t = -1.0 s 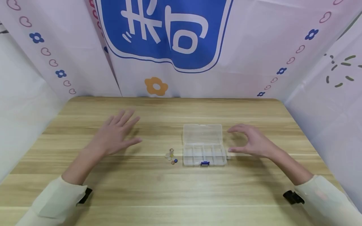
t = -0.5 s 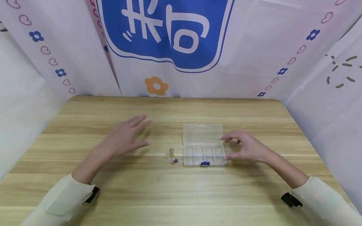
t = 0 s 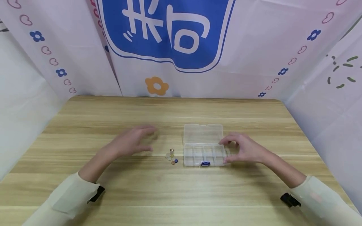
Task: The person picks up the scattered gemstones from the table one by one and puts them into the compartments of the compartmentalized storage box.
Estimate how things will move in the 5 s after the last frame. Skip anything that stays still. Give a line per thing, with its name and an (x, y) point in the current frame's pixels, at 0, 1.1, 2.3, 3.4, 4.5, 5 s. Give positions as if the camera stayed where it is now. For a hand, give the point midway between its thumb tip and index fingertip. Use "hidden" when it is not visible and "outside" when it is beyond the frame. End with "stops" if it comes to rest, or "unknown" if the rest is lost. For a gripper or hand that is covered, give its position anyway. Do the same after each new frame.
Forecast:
clear gemstone: (167, 155) (167, 155) (168, 154) (170, 152) (172, 149) (174, 148)
left hand: (150, 139) (162, 152) (163, 154) (164, 152) (166, 149) (170, 149)

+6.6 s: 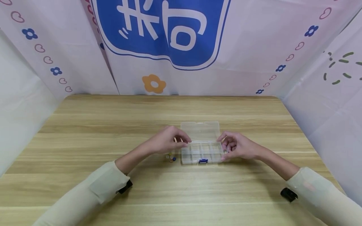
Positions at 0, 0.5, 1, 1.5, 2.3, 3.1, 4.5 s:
clear gemstone: (189, 144) (192, 143) (197, 143) (203, 144) (209, 144) (212, 144) (212, 143)
left hand: (184, 144) (186, 144) (191, 144) (197, 144) (202, 145) (206, 144) (206, 144)

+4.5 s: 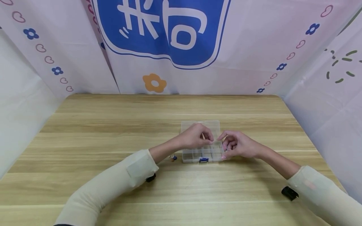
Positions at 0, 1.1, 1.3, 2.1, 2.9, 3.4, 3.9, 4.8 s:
silvery translucent gemstone: hidden hidden hidden (170, 150) (171, 150) (170, 147) (172, 144) (177, 142)
left hand: (207, 143) (181, 143) (176, 145) (166, 149) (165, 150) (165, 147) (167, 146) (172, 143)

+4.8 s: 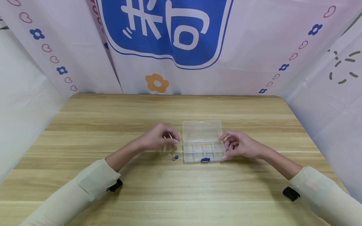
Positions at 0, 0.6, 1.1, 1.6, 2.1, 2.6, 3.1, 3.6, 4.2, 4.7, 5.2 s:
silvery translucent gemstone: (179, 141) (181, 141) (184, 141) (191, 143) (195, 145) (197, 144) (201, 145) (207, 147) (211, 149) (216, 149) (218, 148)
left hand: (173, 142) (175, 142) (178, 142) (185, 144) (189, 145) (190, 145) (195, 145) (201, 148) (206, 149) (210, 150) (211, 149)

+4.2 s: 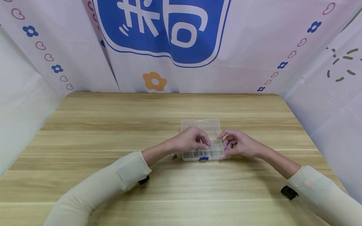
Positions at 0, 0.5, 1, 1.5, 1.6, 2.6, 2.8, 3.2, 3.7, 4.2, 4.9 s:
silvery translucent gemstone: (210, 148) (215, 147) (216, 147) (217, 155) stops
amber gemstone: hidden hidden hidden hidden hidden (170, 145) (170, 145) (170, 145) (171, 145) (171, 144) (177, 141)
left hand: (204, 148) (209, 149) (210, 148) (204, 146) (202, 146) (173, 138) (171, 137) (168, 139) (167, 144) (166, 145) (171, 142)

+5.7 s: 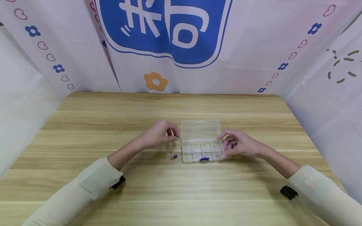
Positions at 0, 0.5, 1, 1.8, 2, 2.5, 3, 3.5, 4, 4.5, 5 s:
amber gemstone: (179, 138) (187, 137) (196, 140) (203, 144) (204, 144) (207, 143) (207, 140) (209, 144) stops
left hand: (173, 139) (182, 138) (190, 141) (198, 145) (199, 145) (201, 144) (202, 142) (199, 139) (187, 140) (174, 145) (166, 151)

